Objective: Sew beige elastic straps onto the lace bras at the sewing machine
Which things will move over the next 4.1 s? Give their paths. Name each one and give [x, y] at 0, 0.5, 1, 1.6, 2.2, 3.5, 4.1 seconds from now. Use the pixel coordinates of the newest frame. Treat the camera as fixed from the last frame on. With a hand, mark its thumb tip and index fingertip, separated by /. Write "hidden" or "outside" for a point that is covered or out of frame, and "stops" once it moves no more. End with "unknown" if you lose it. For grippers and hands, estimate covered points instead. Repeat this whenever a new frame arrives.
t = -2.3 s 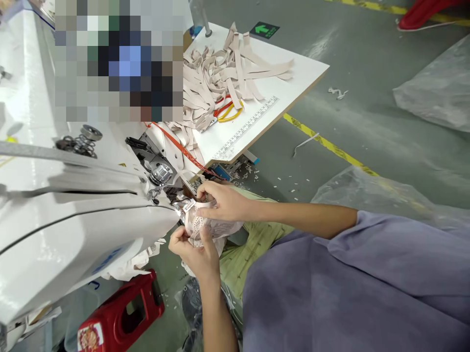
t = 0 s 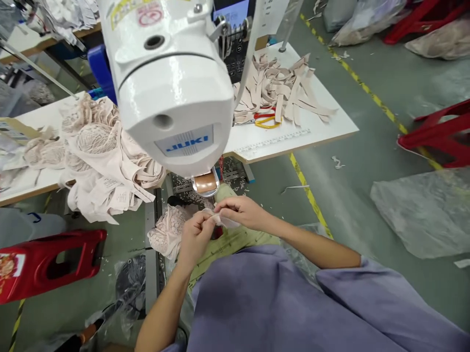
beige lace bra: [224, 219] [222, 210] [207, 205] [207, 218] [205, 211] [207, 210] [212, 207]
left hand: [214, 217]/[214, 227] [227, 227]/[220, 222] [215, 206]/[215, 202] [216, 216]/[215, 211] [217, 211]/[216, 204] [221, 214]/[221, 210] [228, 218]/[228, 219]
right hand: [217, 211]/[214, 214] [228, 192]/[230, 197] [220, 208]/[221, 211] [233, 203]/[235, 204] [221, 210]/[219, 211] [226, 214]/[226, 217] [233, 213]/[235, 211]

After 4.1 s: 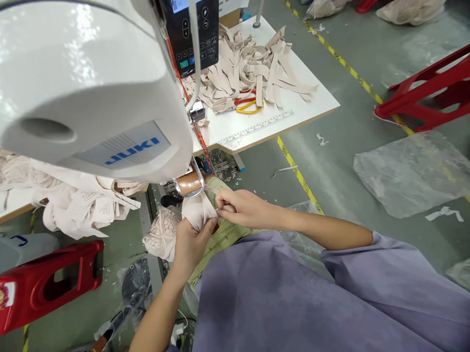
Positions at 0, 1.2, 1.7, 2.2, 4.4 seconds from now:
beige lace bra: [198, 210] [198, 210] [176, 216] [169, 203] [189, 201]
left hand: [216, 219]/[217, 220] [208, 211]/[205, 208] [141, 255]/[140, 200] [189, 209]/[193, 191] [197, 197]/[185, 177]
right hand: [221, 213]/[223, 210] [216, 209]/[217, 211] [202, 205]/[200, 208] [195, 183]/[199, 184] unknown

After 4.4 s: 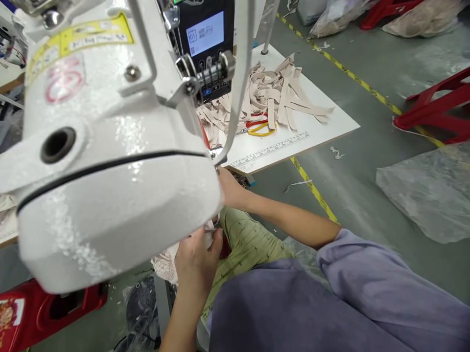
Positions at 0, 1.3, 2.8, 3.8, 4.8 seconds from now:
beige lace bra: [206, 235] [196, 232] [220, 234] [225, 233] [213, 244]
red and yellow scissors: [257, 126] [257, 126] [257, 126] [252, 153] [254, 253]
left hand: [214, 229]/[201, 207] [222, 233]/[188, 215] [223, 244]/[229, 253] [218, 238]/[220, 248] [214, 251]/[217, 259]

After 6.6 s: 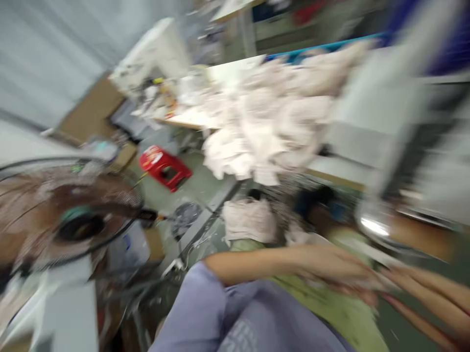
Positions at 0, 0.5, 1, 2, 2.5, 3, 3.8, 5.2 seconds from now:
beige lace bra: hidden hidden [405, 240] [322, 199] [299, 202] [326, 200] [347, 193] [326, 234]

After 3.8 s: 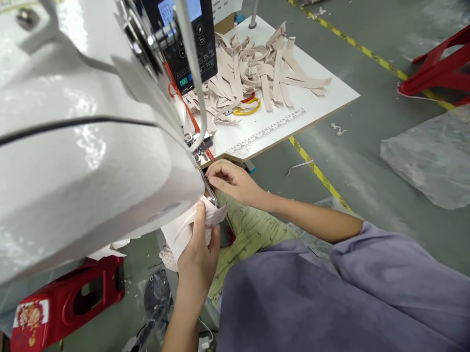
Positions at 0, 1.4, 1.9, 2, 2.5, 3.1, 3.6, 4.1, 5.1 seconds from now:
beige lace bra: [189, 227] [230, 221] [223, 280] [246, 309] [239, 303] [260, 229] [257, 242] [262, 240] [259, 249]
left hand: [214, 226]/[199, 203] [168, 269]/[171, 275] [216, 292]/[208, 275] [227, 308]/[231, 305] [201, 327]/[195, 324] [256, 227]/[256, 233] [249, 235]/[242, 247] [247, 232]/[250, 239] [237, 229]/[233, 245]
right hand: [210, 179]/[210, 182] [224, 228]/[220, 222] [230, 304]/[235, 297] [257, 325]/[254, 307] [288, 238]/[286, 237] [255, 223]/[248, 204] [241, 223]/[238, 221] [239, 224]/[238, 229] [263, 60]/[263, 75]

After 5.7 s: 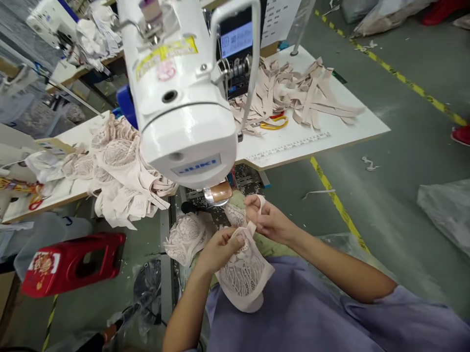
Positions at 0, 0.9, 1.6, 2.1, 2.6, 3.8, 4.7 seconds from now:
beige lace bra: [242, 269] [246, 249] [237, 219] [237, 222] [235, 217] [236, 210] [233, 204]
beige elastic strap: [256, 214] [248, 202] [235, 183] hidden hidden hidden hidden
left hand: [247, 236]/[249, 242] [237, 223]/[231, 239] [220, 207]/[225, 198] [223, 204]/[229, 196] [221, 194]/[226, 189] [217, 196]/[221, 190] [210, 201]/[210, 196]
right hand: [256, 217]/[244, 205] [247, 221]/[239, 223] [231, 172]/[232, 178] unknown

